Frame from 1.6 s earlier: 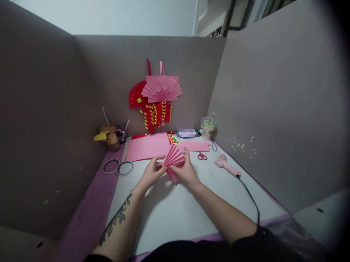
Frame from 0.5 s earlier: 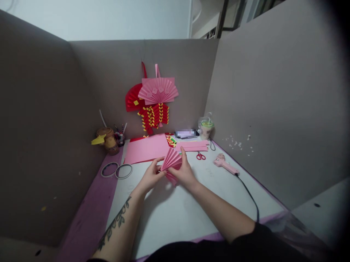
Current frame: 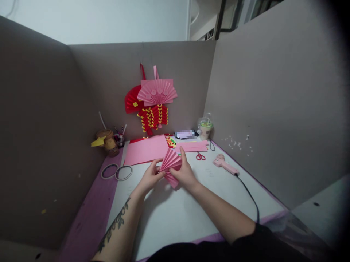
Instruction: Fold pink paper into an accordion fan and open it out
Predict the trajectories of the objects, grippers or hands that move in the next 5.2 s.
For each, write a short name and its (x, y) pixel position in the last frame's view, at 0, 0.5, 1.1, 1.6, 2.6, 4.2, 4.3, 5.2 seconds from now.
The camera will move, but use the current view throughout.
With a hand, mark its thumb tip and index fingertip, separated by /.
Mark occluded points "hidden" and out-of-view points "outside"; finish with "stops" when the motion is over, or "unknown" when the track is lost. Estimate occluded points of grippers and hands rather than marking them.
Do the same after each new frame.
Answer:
pink pleated paper fan: (171, 167) (171, 167) (168, 165) (168, 164) (168, 162) (160, 155) (162, 156) (167, 163)
left hand: (168, 172)/(165, 160) (166, 171)/(163, 160) (161, 169)/(155, 162) (160, 169)/(155, 161) (162, 167)/(156, 160) (154, 162)/(149, 159) (154, 162)/(149, 159) (158, 165)/(152, 160)
right hand: (172, 169)/(182, 147) (171, 170)/(171, 153) (174, 164)/(177, 150) (175, 163)/(177, 152) (176, 162)/(179, 155) unknown

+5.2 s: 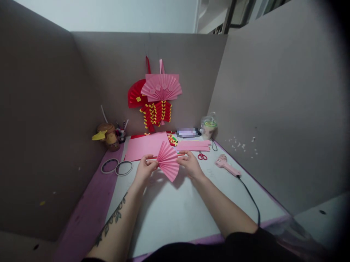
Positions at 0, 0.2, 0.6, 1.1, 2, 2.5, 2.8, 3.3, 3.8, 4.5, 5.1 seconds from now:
pink pleated paper fan: (168, 161) (168, 160) (172, 165) (173, 166) (166, 162) (171, 165) (172, 166) (172, 168) (169, 167) (169, 168) (172, 170)
left hand: (159, 162)/(153, 156) (158, 162)/(153, 156) (163, 165)/(158, 157) (164, 166)/(159, 157) (157, 161)/(150, 155) (161, 163)/(155, 154) (163, 166)/(159, 155) (162, 165)/(156, 157) (158, 163)/(152, 156) (160, 164)/(153, 155) (164, 166)/(159, 156)
right hand: (176, 160)/(181, 153) (180, 155)/(184, 151) (173, 163)/(177, 151) (171, 165)/(175, 147) (180, 156)/(184, 145) (172, 166)/(169, 160) (171, 167)/(169, 161) (172, 168)/(170, 165) (176, 165)/(175, 167) (176, 162)/(173, 163) (171, 168)/(169, 164)

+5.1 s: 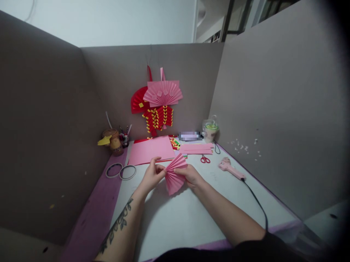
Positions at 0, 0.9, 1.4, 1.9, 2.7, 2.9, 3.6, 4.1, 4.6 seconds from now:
pink pleated paper fan: (175, 174) (172, 171) (174, 174) (175, 176) (171, 171) (169, 169) (168, 164) stops
left hand: (168, 170)/(162, 160) (162, 167)/(155, 159) (165, 168)/(159, 159) (168, 170)/(162, 161) (160, 166)/(154, 159) (158, 165)/(153, 157) stops
right hand: (174, 171)/(172, 167) (179, 166)/(181, 167) (177, 169)/(178, 157) (174, 172)/(179, 153) (181, 164)/(185, 153) (184, 162)/(187, 152) (182, 161)/(183, 158) (179, 162)/(183, 166) (178, 165)/(183, 159)

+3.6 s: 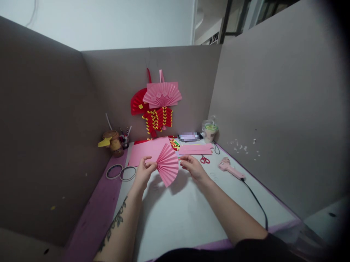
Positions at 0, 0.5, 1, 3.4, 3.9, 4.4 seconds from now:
right hand: (181, 162)/(182, 158) (179, 163)/(182, 167) (177, 165)/(182, 160) unknown

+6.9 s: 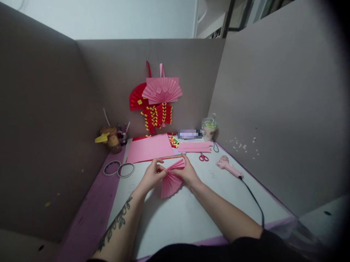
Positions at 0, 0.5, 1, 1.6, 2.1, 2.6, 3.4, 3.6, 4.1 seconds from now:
pink pleated paper fan: (173, 178) (170, 174) (170, 172) (172, 178) (170, 172) (171, 173) (169, 170) stops
left hand: (166, 172)/(163, 164) (162, 168)/(158, 161) (161, 166)/(156, 159) (165, 168)/(160, 161) (161, 166)/(157, 159) stops
right hand: (172, 171)/(181, 153) (179, 166)/(184, 153) (183, 163)/(185, 151) (177, 170)/(178, 153) (184, 162)/(185, 150) (181, 162)/(185, 156) (186, 158)/(187, 156) (186, 157)/(185, 158) (180, 162)/(183, 166)

